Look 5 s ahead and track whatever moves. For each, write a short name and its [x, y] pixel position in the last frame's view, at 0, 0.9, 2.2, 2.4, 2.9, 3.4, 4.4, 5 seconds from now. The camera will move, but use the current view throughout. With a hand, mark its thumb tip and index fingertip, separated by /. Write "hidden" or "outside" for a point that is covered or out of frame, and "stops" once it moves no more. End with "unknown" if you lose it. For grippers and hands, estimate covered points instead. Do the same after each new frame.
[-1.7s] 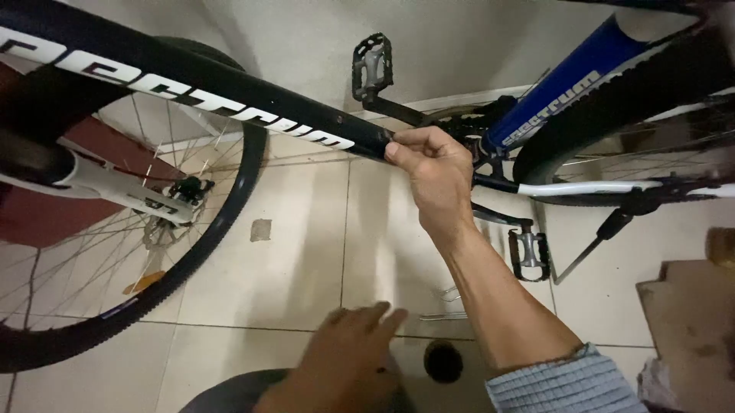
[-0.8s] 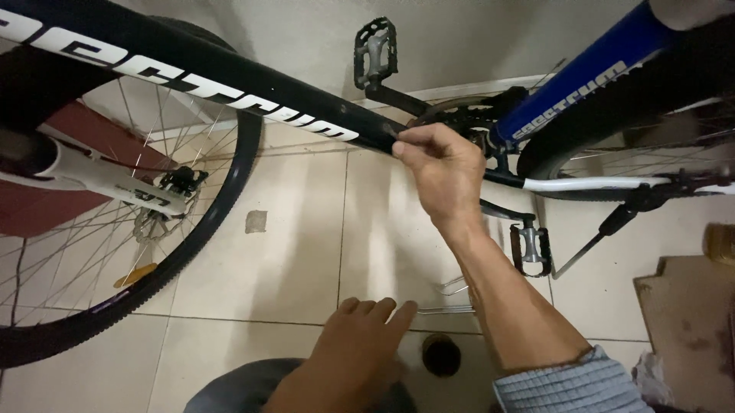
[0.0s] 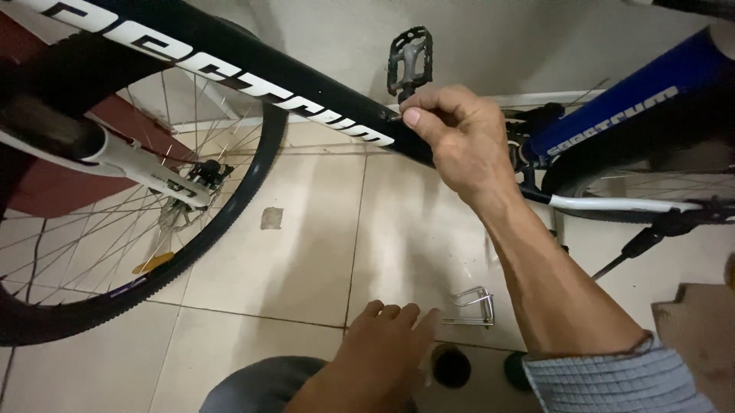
left hand: [414, 368]/[432, 314] [418, 372]/[434, 313] [423, 361]/[436, 318] [424, 382]/[436, 319] [426, 384]/[438, 319] [425, 383]/[440, 315] [434, 384]/[445, 314] [438, 383]/[447, 316]
right hand: [409, 115]/[403, 110] [405, 103]/[403, 94] [409, 105]/[406, 99] [407, 110]/[405, 103] [397, 116]/[392, 113] [385, 104]/[405, 118] [399, 112]/[404, 110] [391, 98]/[410, 124]

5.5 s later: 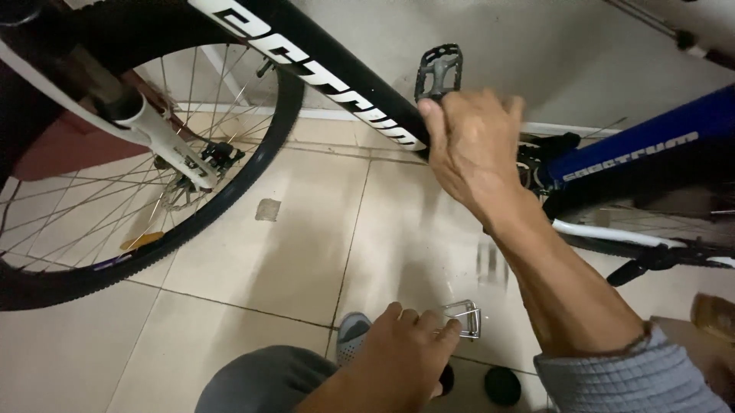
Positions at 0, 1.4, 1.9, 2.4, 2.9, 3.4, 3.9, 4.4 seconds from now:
small dark bolt: hidden hidden hidden [437, 115] [431, 120] [436, 117] [481, 149] [466, 147]
right hand: [424, 102]/[445, 138] [438, 126]/[433, 115] [432, 112]/[440, 110] [446, 122]/[439, 106] [438, 122]/[434, 117] [443, 120]/[439, 115] [486, 157]/[486, 144] [470, 151]/[467, 145]

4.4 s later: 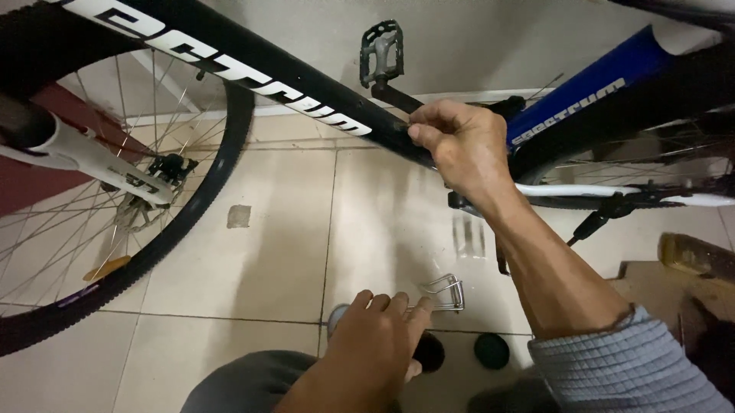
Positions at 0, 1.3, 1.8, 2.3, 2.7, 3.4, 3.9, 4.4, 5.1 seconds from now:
right hand: [412, 129]/[409, 123] [404, 116]/[417, 132] [404, 116]/[418, 132] [418, 124]/[412, 120] [409, 119]/[417, 122] [408, 114]/[416, 121] [405, 110]/[420, 130] stops

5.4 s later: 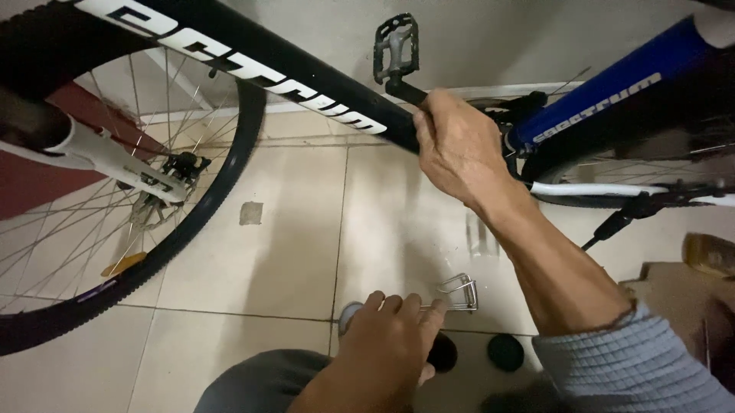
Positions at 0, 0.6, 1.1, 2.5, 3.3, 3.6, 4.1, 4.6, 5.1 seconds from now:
right hand: [418, 113]/[425, 121] [411, 105]/[431, 134] [418, 105]/[430, 133] [424, 125]/[414, 119] [425, 124]/[421, 119] [420, 119]/[423, 126] [431, 120]/[429, 109] [423, 121]/[424, 109] [435, 117]/[436, 105]

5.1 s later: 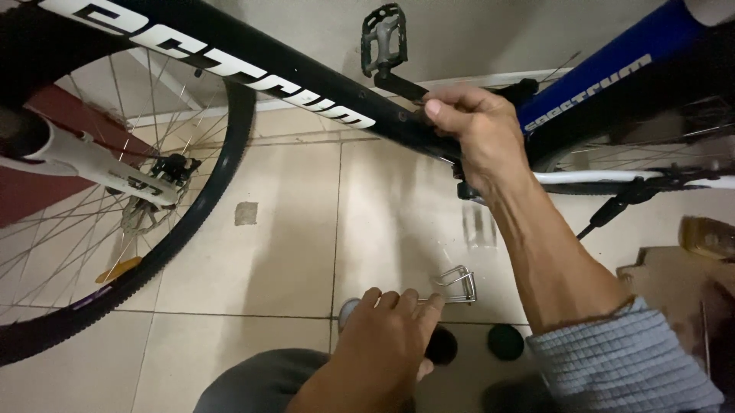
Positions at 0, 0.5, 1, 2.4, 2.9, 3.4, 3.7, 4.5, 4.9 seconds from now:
small dark bolt: [420, 103] [413, 130] [426, 123] [400, 137] [413, 129] [370, 120] [374, 120] [371, 119] [378, 122]
right hand: [428, 109]/[428, 97] [421, 135]/[419, 126] [434, 129]/[432, 115] [414, 141]/[411, 133] [426, 133]/[421, 123] [380, 124]/[377, 111] [388, 123]/[383, 111] [385, 122]/[378, 103] [390, 125]/[384, 113]

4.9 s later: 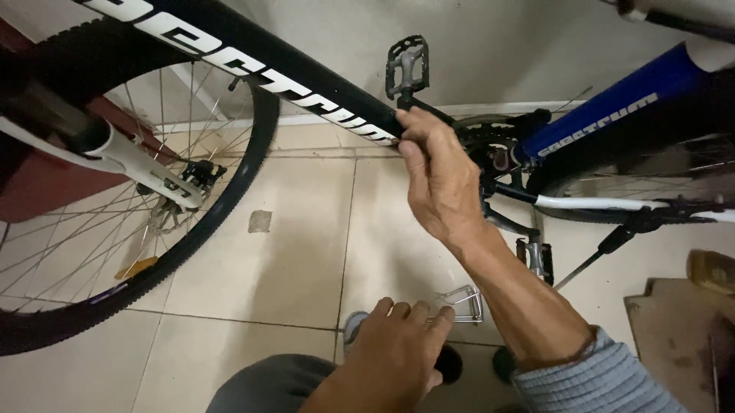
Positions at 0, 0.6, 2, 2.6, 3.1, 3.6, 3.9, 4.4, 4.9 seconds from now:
small dark bolt: [396, 141] [509, 185] [538, 283] [536, 285] [548, 283] [543, 287] [541, 289] [544, 299] [542, 303]
left hand: [437, 380]/[445, 309] [430, 386]/[448, 317] [544, 348]/[525, 264] [562, 369]/[545, 281] [567, 368]/[534, 269] [573, 380]/[548, 282] [558, 367]/[546, 291] [568, 371]/[548, 293] [569, 373]/[566, 302]
right hand: [407, 145]/[402, 134] [511, 194]/[511, 189] [553, 288]/[549, 287] [546, 289]/[542, 291] [565, 291]/[565, 282] [554, 288]/[549, 293] [547, 286]/[544, 302] [553, 287]/[556, 310] [549, 289]/[560, 317]

